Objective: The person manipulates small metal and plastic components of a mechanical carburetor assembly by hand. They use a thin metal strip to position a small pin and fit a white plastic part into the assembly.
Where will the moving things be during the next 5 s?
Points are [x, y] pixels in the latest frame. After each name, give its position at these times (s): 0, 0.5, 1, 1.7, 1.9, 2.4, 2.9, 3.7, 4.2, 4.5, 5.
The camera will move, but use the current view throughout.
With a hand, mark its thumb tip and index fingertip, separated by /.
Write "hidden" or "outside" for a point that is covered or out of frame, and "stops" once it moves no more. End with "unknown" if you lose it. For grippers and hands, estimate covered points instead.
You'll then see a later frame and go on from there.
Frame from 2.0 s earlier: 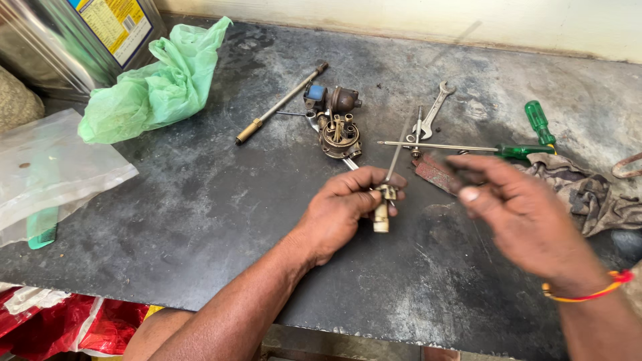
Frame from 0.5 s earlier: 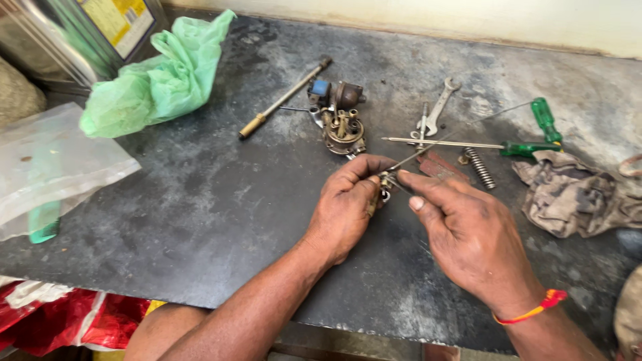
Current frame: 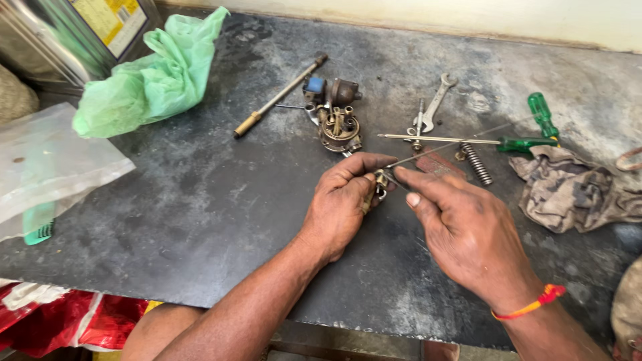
dark flat metal strip: [397, 183] [417, 191] [409, 185] [405, 187] [405, 186] [402, 186] [402, 184] [401, 180] [403, 180] [401, 184] [400, 188]
left hand: [372, 183]/[394, 164] [374, 181]/[388, 171] [375, 182]/[392, 179] stops
right hand: [411, 199]/[403, 172] [411, 207]/[410, 174] [418, 194]/[417, 178] [411, 186]/[417, 181] [411, 187]/[417, 181] [409, 185]/[413, 181] [409, 184]/[414, 181] [408, 187]/[409, 181] [408, 184]/[414, 179] [406, 189]/[414, 184] [404, 196]/[408, 191]

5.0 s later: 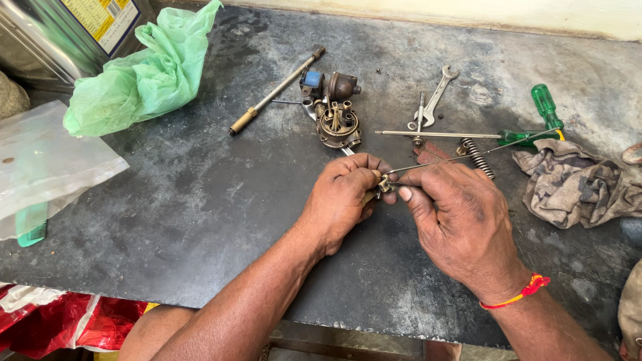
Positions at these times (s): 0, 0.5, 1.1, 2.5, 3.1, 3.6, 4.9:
cream plastic valve with bent wire arm: [382, 187] [383, 185] [382, 186] [377, 186] [385, 181] [400, 195] [398, 189]
dark flat metal strip: [396, 183] [396, 182] [395, 187] [399, 175] [423, 176] [432, 173] hidden
left hand: [375, 175]/[393, 175] [377, 173]/[392, 176] [378, 174]/[393, 176] [371, 173]/[391, 172] [390, 196]/[399, 162] [403, 199]/[418, 175] [382, 175]/[406, 158]
right hand: [401, 191]/[404, 186] [400, 186]/[404, 181] [398, 193]/[399, 189] [409, 180]/[412, 170] [428, 179]/[427, 176] [435, 180]/[430, 157] [489, 181]/[452, 158]

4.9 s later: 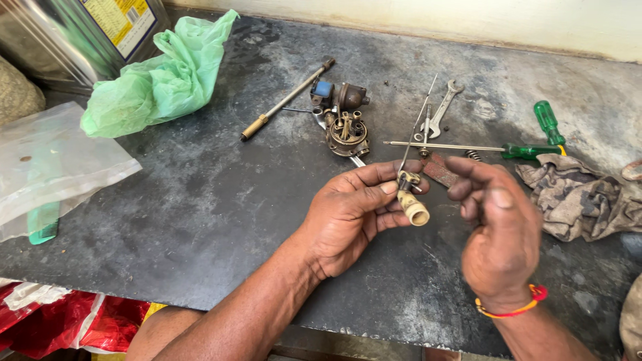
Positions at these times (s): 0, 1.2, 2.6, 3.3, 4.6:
dark flat metal strip: hidden [448, 186] [418, 197] [419, 187] [416, 188]
left hand: [392, 183]/[416, 167] [395, 186]/[402, 159] [382, 176]/[407, 165] [389, 177]/[408, 167] [385, 177]/[403, 170]
right hand: [498, 191]/[461, 167] [459, 195]/[463, 170] [428, 206]/[436, 196] [430, 203]/[431, 188] [426, 195]/[429, 184]

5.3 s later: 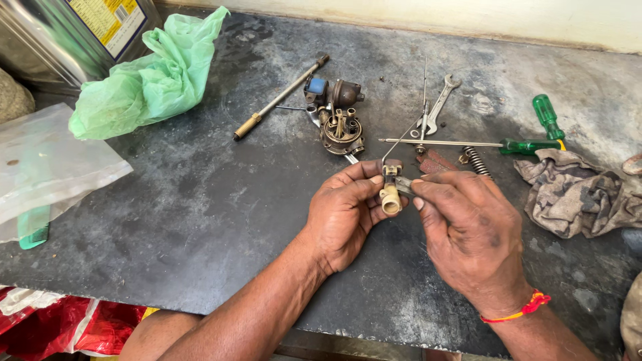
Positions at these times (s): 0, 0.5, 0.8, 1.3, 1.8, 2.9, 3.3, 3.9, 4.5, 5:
dark flat metal strip: [405, 187] [431, 174] [416, 178] [408, 180] [411, 174] [409, 174] [407, 180] [455, 206] [486, 126] [503, 139]
left hand: [376, 178]/[393, 169] [376, 166]/[401, 172] [374, 167]/[400, 174] [379, 171]/[402, 178] [380, 170]/[403, 178] [382, 169]/[408, 177] [382, 170]/[405, 179] [379, 172]/[404, 168] [379, 169]/[404, 176] [382, 176]/[404, 175]
right hand: [420, 200]/[418, 182] [439, 183]/[443, 170] [425, 189]/[430, 169] [424, 193]/[418, 171] [426, 187]/[424, 164] [428, 188]/[422, 167] [426, 193]/[420, 172] [456, 177]/[446, 164] [456, 172]/[457, 164] [436, 184]/[456, 160]

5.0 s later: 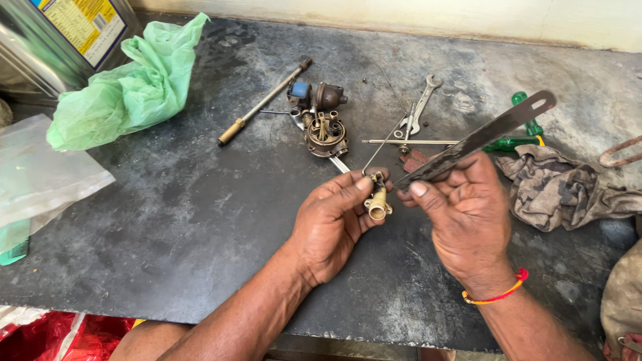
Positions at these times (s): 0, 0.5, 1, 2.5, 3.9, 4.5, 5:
cream plastic valve with bent wire arm: [378, 199] [376, 199] [372, 207] [384, 213] [388, 211] [383, 208] [384, 208]
dark flat metal strip: [475, 140] [465, 147] [463, 144] [479, 141] [449, 151] [444, 150] [447, 160]
left hand: [362, 180]/[384, 178] [362, 186]/[374, 172] [369, 198]/[380, 177] [380, 215]/[389, 191] [384, 226]/[376, 215] [380, 225]/[370, 213] [379, 224]/[363, 216]
right hand: [415, 186]/[432, 162] [409, 187]/[423, 166] [410, 186]/[421, 168] [424, 184]/[438, 163] [409, 195]/[414, 169] [407, 193]/[410, 171] [406, 196]/[408, 167]

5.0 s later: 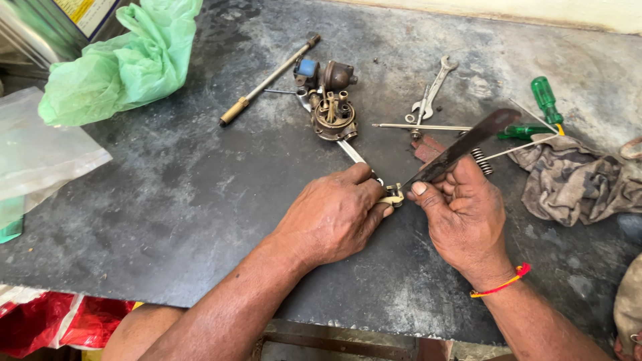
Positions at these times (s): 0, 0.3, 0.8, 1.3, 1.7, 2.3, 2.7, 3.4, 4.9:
dark flat metal strip: [461, 148] [456, 148] [458, 148] [462, 152] [463, 151] [461, 146] [461, 147] [473, 147] [471, 166]
left hand: [387, 214]/[370, 205] [388, 214]/[369, 205] [387, 214]/[368, 209] [387, 214]/[371, 207] [388, 213]/[369, 207] [387, 213]/[373, 205] [387, 212]/[371, 205] [387, 213]/[371, 206] [398, 230]/[378, 204]
right hand: [416, 185]/[419, 155] [414, 184]/[417, 158] [415, 191]/[418, 159] [417, 192]/[420, 165] [417, 191]/[421, 167] [418, 191]/[421, 150] [419, 192]/[422, 152] [419, 184]/[430, 169] [419, 181]/[421, 162]

